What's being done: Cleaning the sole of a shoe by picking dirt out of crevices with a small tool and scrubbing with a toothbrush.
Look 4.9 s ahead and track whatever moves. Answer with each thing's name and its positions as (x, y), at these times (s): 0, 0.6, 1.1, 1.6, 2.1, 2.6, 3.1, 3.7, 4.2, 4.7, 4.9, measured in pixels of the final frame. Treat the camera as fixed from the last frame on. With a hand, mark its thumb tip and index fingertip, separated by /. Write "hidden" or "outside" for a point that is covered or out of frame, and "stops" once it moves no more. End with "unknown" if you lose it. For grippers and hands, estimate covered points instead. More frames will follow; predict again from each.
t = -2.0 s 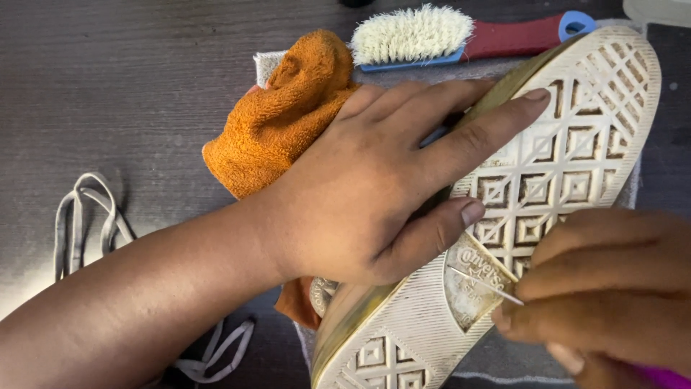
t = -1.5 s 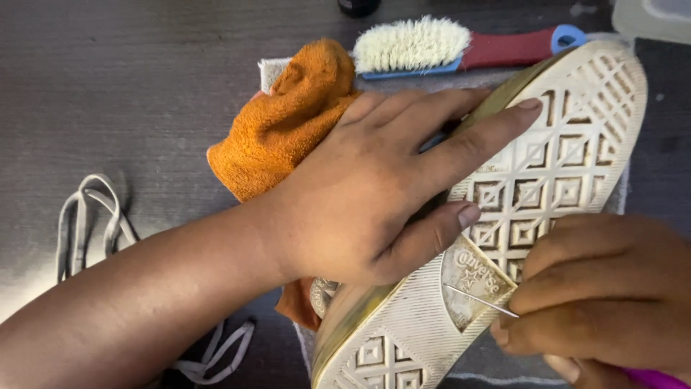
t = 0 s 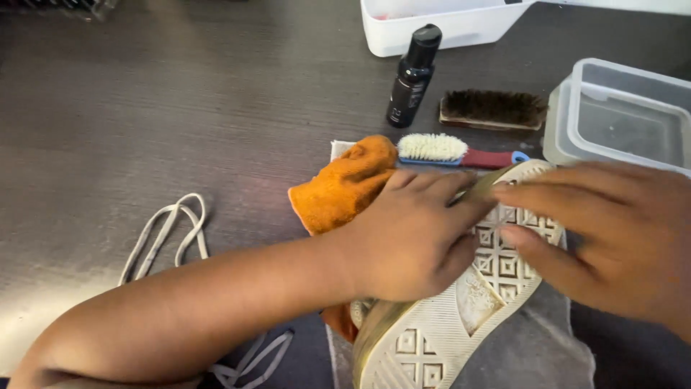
orange cloth: (343, 186) (307, 184) (501, 268) (497, 275) (481, 258) (485, 279) (493, 248) (513, 261) (495, 249) (498, 250) (495, 260)
sneaker with white sole: (475, 276) (471, 276) (456, 294) (457, 283) (451, 294) (457, 280) (454, 281) (464, 267) (455, 279) (454, 278) (463, 271)
left hand: (474, 242)/(492, 200) (475, 234)/(492, 215) (473, 258)/(502, 188) (474, 230)/(502, 181) (479, 247)/(503, 185) (469, 231)/(503, 179) (482, 236)/(505, 182) (474, 227)/(503, 179) (483, 235)/(506, 182) (483, 231)/(506, 181) (475, 227)/(504, 176)
right hand: (504, 227)/(499, 191) (340, 157)/(362, 150) (547, 273)/(514, 234) (493, 272)/(485, 268) (461, 272)/(477, 273) (502, 308)/(476, 298) (462, 277)/(472, 284) (523, 261)/(491, 260) (474, 283)/(474, 297) (473, 301)/(480, 322) (500, 291)/(480, 292)

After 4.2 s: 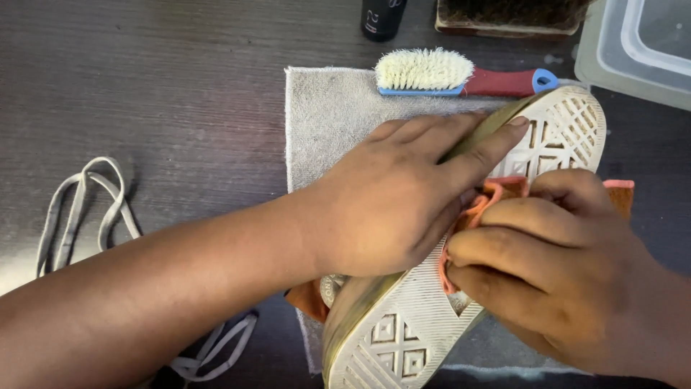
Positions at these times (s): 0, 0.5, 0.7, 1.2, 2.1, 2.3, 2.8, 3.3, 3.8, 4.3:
orange cloth: (491, 205) (495, 207) (490, 223) (488, 208) (538, 98) (312, 120) (260, 129) (303, 110) stops
sneaker with white sole: (441, 259) (439, 261) (451, 251) (441, 261) (454, 270) (457, 268) (480, 268) (548, 214) (556, 173) (560, 167)
left hand: (480, 201)/(520, 126) (480, 198)/(520, 125) (471, 190)/(519, 119) (475, 195)/(521, 127) (472, 196)/(503, 158) (471, 201)/(496, 169) (481, 192)/(496, 191) (489, 189)/(547, 116) (489, 183)/(533, 112) (488, 182)/(530, 120)
right hand: (465, 260)/(463, 274) (462, 288)/(469, 309) (500, 286)/(472, 281) (465, 287)/(451, 289) (542, 127)/(585, 46) (260, 149)/(246, 185) (244, 92)/(199, 100) outside outside outside

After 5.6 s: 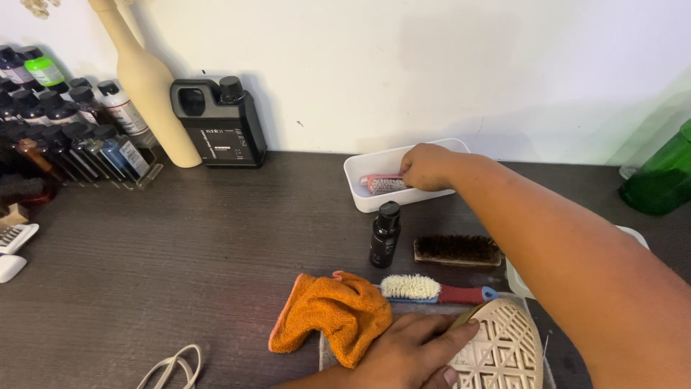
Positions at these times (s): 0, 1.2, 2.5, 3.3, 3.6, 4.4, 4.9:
pink toothbrush: (389, 182) (587, 241) (616, 268) (578, 299) (523, 354) (509, 350) (503, 347)
sneaker with white sole: (499, 357) outside outside outside outside outside outside
right hand: (408, 180)/(402, 183) (639, 257)/(605, 231) (683, 293)/(647, 277) (605, 316)/(605, 292) (509, 316)/(563, 339) (512, 302)/(533, 314) (509, 296)/(533, 316)

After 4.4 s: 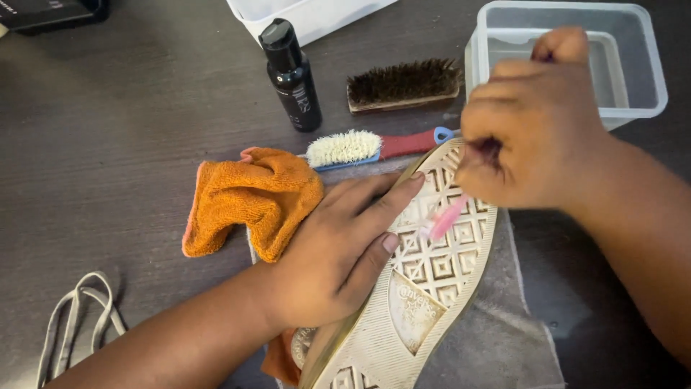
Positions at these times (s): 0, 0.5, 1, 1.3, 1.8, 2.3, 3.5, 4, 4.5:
pink toothbrush: (460, 203) (454, 201) (451, 240) (444, 252) (438, 266) (442, 253) (466, 215) (463, 243) (460, 236)
right hand: (468, 145)/(492, 154) (464, 138)/(493, 156) (446, 186)/(469, 196) (441, 197)/(458, 204) (437, 198)/(450, 212) (449, 189)/(461, 201) (445, 293)/(495, 189) (439, 321)/(483, 218) (441, 298)/(469, 218)

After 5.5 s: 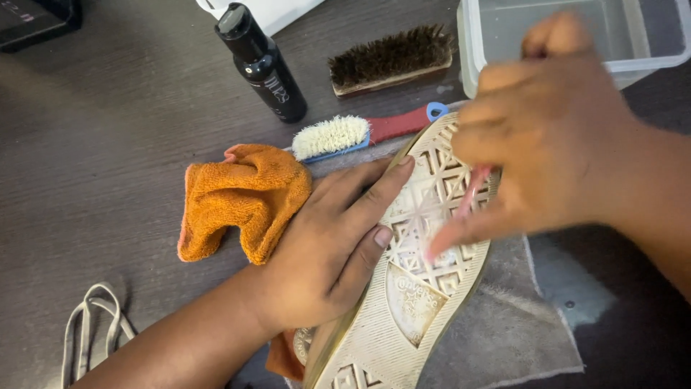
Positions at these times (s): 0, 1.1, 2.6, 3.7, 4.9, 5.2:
pink toothbrush: (470, 197) (487, 207) (498, 225) (497, 256) (520, 230) (514, 259)
sneaker with white sole: (406, 265) (408, 266) (404, 264) (416, 254) (401, 252) (395, 252)
right hand: (440, 271)/(507, 168) (464, 284)/(512, 191) (532, 232)/(518, 186) (559, 244)/(510, 230) (570, 220)/(530, 197) (568, 250)/(524, 222)

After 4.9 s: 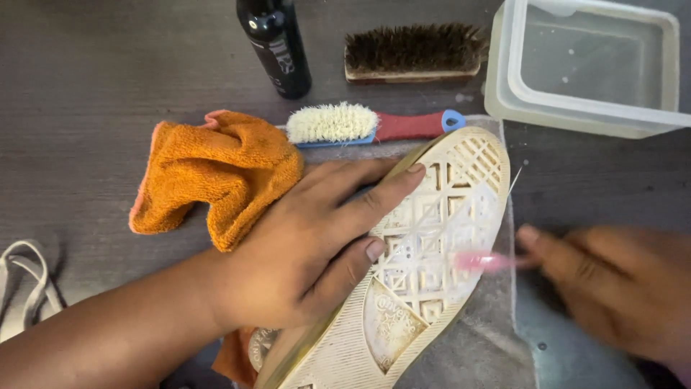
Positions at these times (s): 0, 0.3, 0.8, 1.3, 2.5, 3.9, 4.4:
pink toothbrush: (507, 261) (495, 289) (499, 271) (524, 260) (488, 273) (488, 291) (489, 292)
right hand: (558, 260)/(527, 231) (549, 289)/(515, 255) (554, 276)/(520, 246) (565, 252)/(543, 231) (538, 277)/(509, 243) (537, 285)/(509, 253) (537, 286)/(509, 252)

